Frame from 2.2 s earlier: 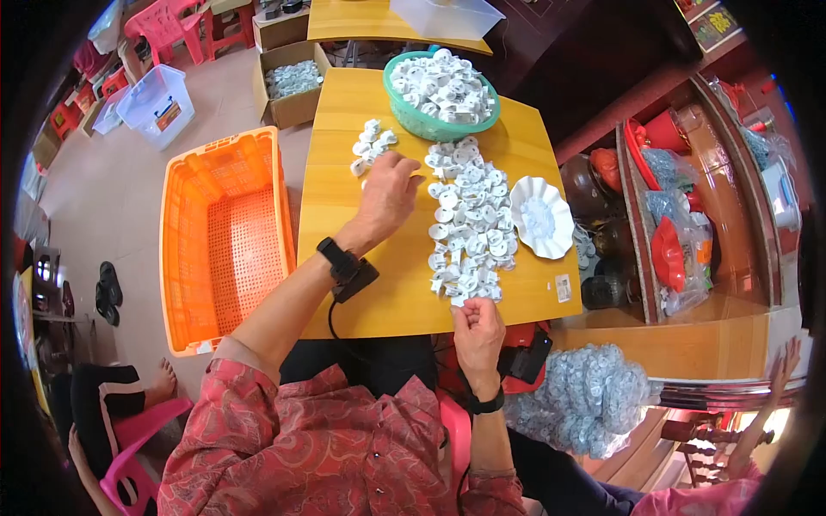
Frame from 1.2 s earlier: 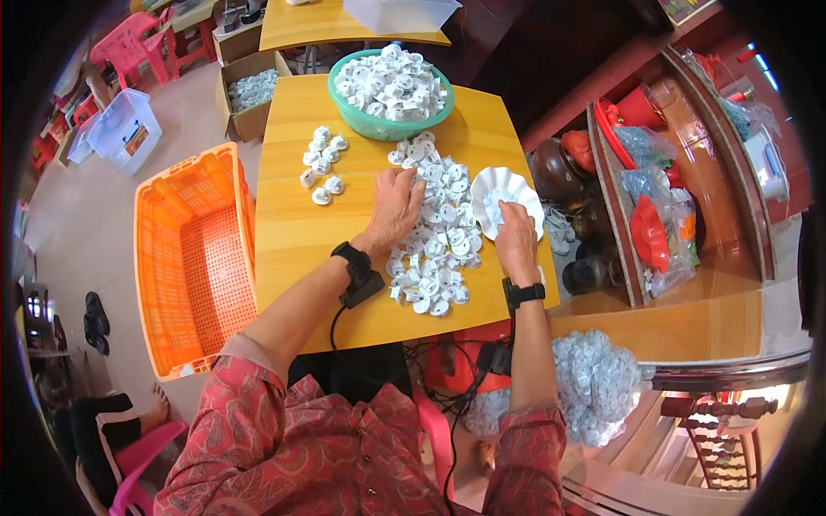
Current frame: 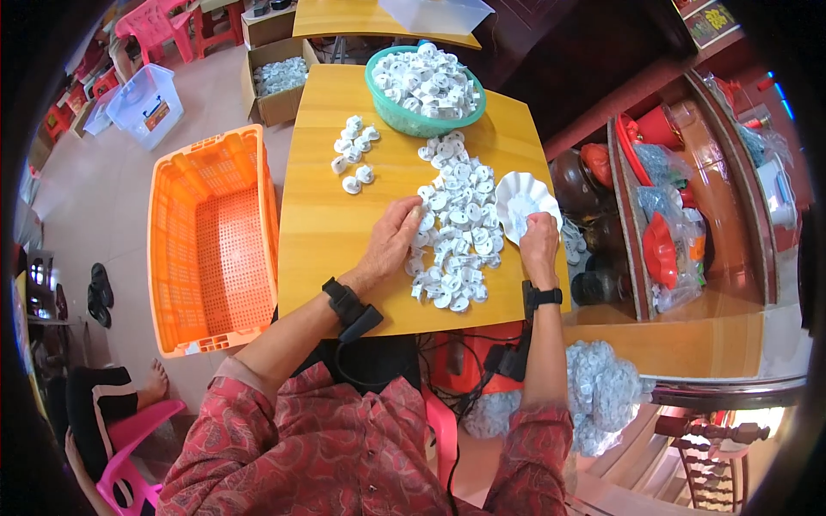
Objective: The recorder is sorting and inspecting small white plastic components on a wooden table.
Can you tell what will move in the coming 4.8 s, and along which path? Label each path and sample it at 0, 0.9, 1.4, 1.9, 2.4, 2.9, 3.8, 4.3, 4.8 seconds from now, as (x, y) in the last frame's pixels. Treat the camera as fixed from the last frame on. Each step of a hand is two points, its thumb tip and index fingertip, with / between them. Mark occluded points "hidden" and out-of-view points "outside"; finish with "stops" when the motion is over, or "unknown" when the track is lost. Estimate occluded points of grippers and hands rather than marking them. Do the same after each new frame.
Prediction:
white round plastic component: hidden hidden hidden hidden hidden hidden (423, 290) (417, 303) (424, 321)
bunch of tiny white plastic pins: (530, 219) (502, 295) stops
tiny white plastic pin: hidden hidden hidden hidden hidden hidden hidden (464, 324) (441, 326)
left hand: (417, 215)/(419, 205) (387, 263)/(394, 254) (384, 265)/(391, 257) (384, 266)/(392, 257) (383, 266)/(392, 257) (384, 265)/(391, 258) (423, 299)/(426, 278) (414, 306)/(419, 287) (420, 327)/(428, 303)
right hand: (530, 222)/(531, 219) (519, 290)/(519, 287) (514, 286)/(515, 286) (492, 274)/(499, 276) (490, 272)/(497, 275) (502, 304)/(503, 301) (481, 326)/(484, 326) (465, 329)/(470, 321) (445, 330)/(449, 322)

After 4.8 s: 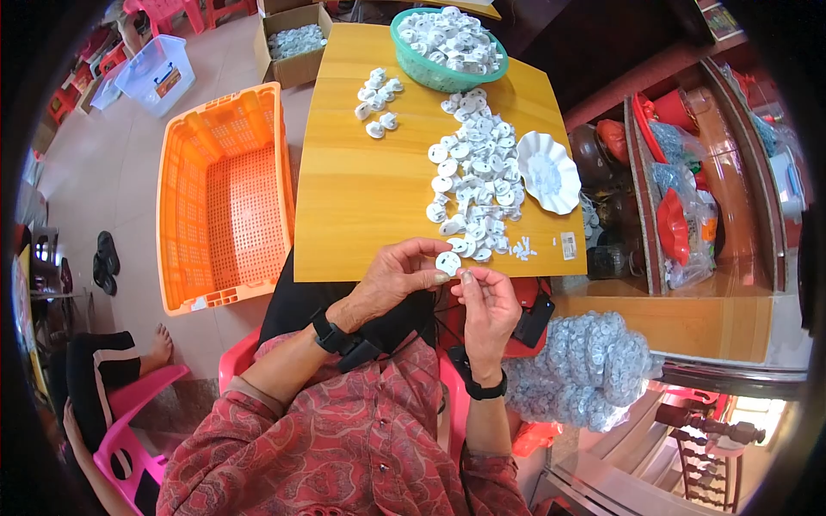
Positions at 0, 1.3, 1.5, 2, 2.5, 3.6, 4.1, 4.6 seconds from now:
white round plastic component: (448, 263) (442, 270) (443, 269) (441, 269) (425, 234) (359, 129) stops
left hand: (441, 273)/(450, 249) (439, 288)/(450, 258) (439, 286)/(450, 257) (434, 285)/(446, 257) (426, 242)/(433, 223) (401, 214)/(398, 195) (429, 254)/(429, 237) (458, 258)/(460, 241)
right hand: (468, 276)/(472, 269) (451, 280)/(457, 279) (452, 280)/(458, 276) (447, 281)/(454, 280) (454, 275)/(457, 276) (516, 267)/(518, 256) (514, 277)/(517, 261) (502, 280)/(506, 269)

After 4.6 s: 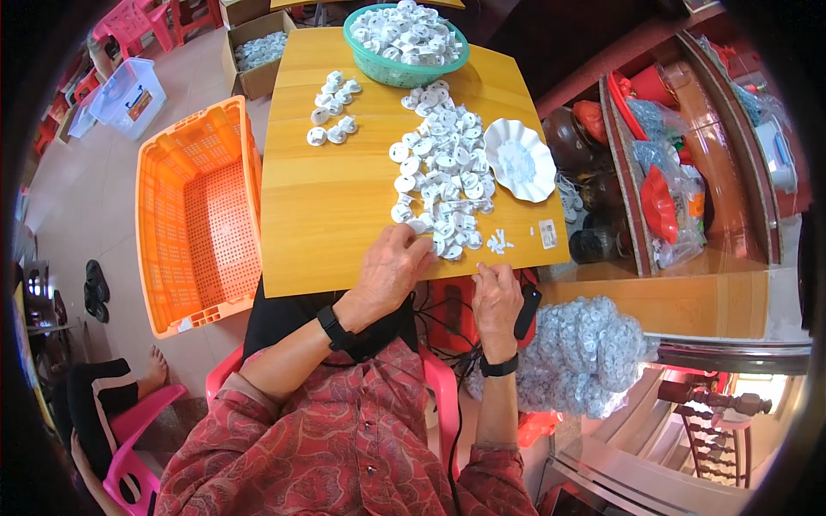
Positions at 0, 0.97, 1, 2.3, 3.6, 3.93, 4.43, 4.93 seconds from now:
white round plastic component: (425, 245) hidden hidden hidden (369, 222) stops
tiny white plastic pin: hidden (434, 268) (433, 267) (417, 263) (404, 264) stops
left hand: (429, 258)/(430, 240) (414, 270)/(422, 264) (414, 272)/(422, 266) (382, 257)/(392, 242) (395, 267)/(394, 264) (393, 261)/(390, 260) (391, 259)/(388, 260) (393, 267)/(392, 264)
right hand: (479, 276)/(483, 264) (439, 271)/(436, 268) (437, 270)/(434, 267) (420, 266)/(418, 261) (413, 265)/(409, 266) (407, 267)/(414, 260) (401, 267)/(407, 260) (410, 264)/(408, 264)

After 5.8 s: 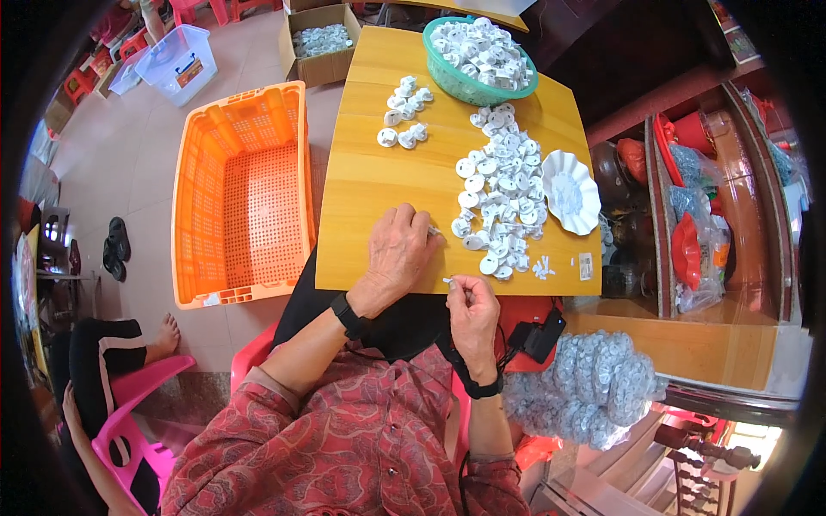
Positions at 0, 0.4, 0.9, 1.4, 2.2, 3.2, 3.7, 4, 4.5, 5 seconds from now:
white round plastic component: (431, 231) (446, 254) (453, 273) (455, 279) (437, 244) (434, 150) (432, 113) stops
tiny white plastic pin: (448, 280) (466, 274) (464, 279) hidden hidden hidden hidden hidden hidden hidden
left hand: (433, 239)/(423, 216) (442, 268)/(454, 234) (445, 285)/(459, 257) (448, 292)/(464, 265) (437, 256)/(448, 231) (418, 111)/(424, 99) (461, 120)/(473, 111) (479, 122)/(486, 113) (487, 139)/(495, 130) (498, 142)/(500, 127)
right hand: (453, 282)/(455, 281) (470, 279)/(473, 281) (467, 283)/(473, 282) (462, 288)/(469, 286) (472, 305)/(479, 290) outside (585, 480)/(580, 460) (634, 502)/(630, 471) outside/(689, 485) unknown

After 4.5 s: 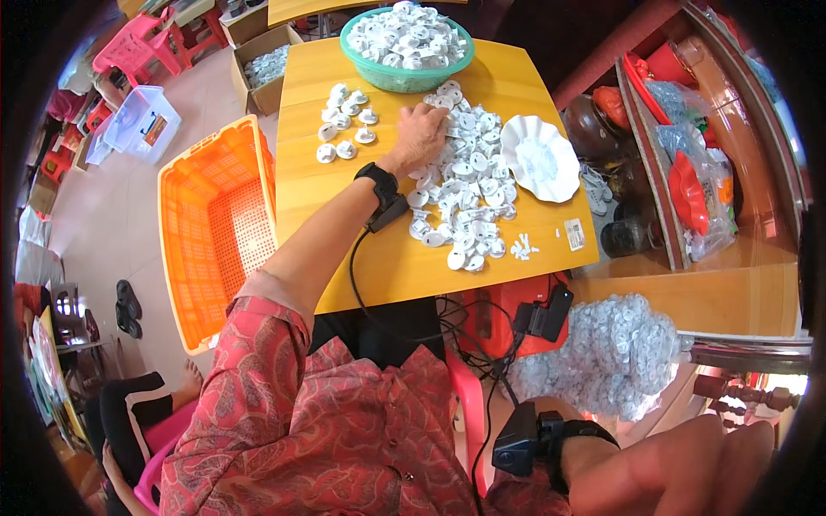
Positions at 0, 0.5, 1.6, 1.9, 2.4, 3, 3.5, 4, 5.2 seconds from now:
white round plastic component: hidden hidden hidden (415, 205) (409, 252) (413, 272) (412, 270) (414, 275) (421, 293)
tiny white plastic pin: hidden hidden hidden hidden hidden hidden (515, 270) (505, 278) (433, 295)
left hand: (441, 125)/(448, 113) (452, 125)/(452, 109) (414, 189)/(411, 176) (415, 208)/(409, 197) (406, 255)/(406, 244) (409, 277)/(413, 263) (406, 276)/(412, 261) (411, 285)/(416, 259) (422, 308)/(430, 276)

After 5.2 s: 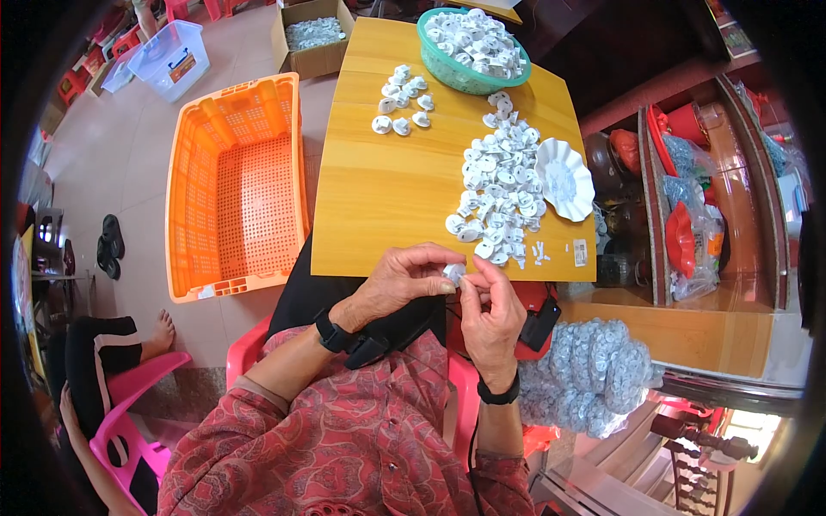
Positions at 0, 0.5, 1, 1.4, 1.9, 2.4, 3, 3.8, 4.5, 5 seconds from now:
white round plastic component: (454, 272) (454, 277) (451, 276) (452, 273) (445, 274) (402, 194) (400, 171) (397, 140) stops
white round plastic component: hidden hidden hidden hidden hidden hidden hidden hidden (524, 246) (501, 259)
left hand: (448, 287)/(460, 259) (448, 291)/(461, 266) (450, 293)/(463, 269) (445, 286)/(457, 263) (442, 286)/(454, 267) (406, 203)/(403, 187) (401, 164)/(400, 137) (509, 254)/(517, 242) (512, 254)/(524, 236) (485, 255)/(501, 247)
right hand: (466, 281)/(476, 260) (467, 283)/(474, 264) (465, 284)/(469, 266) (466, 281)/(473, 263) (453, 280)/(461, 276) (525, 273)/(528, 270) (529, 273)/(532, 271) (523, 287)/(526, 275) (532, 277)/(535, 276) (522, 280)/(523, 281)

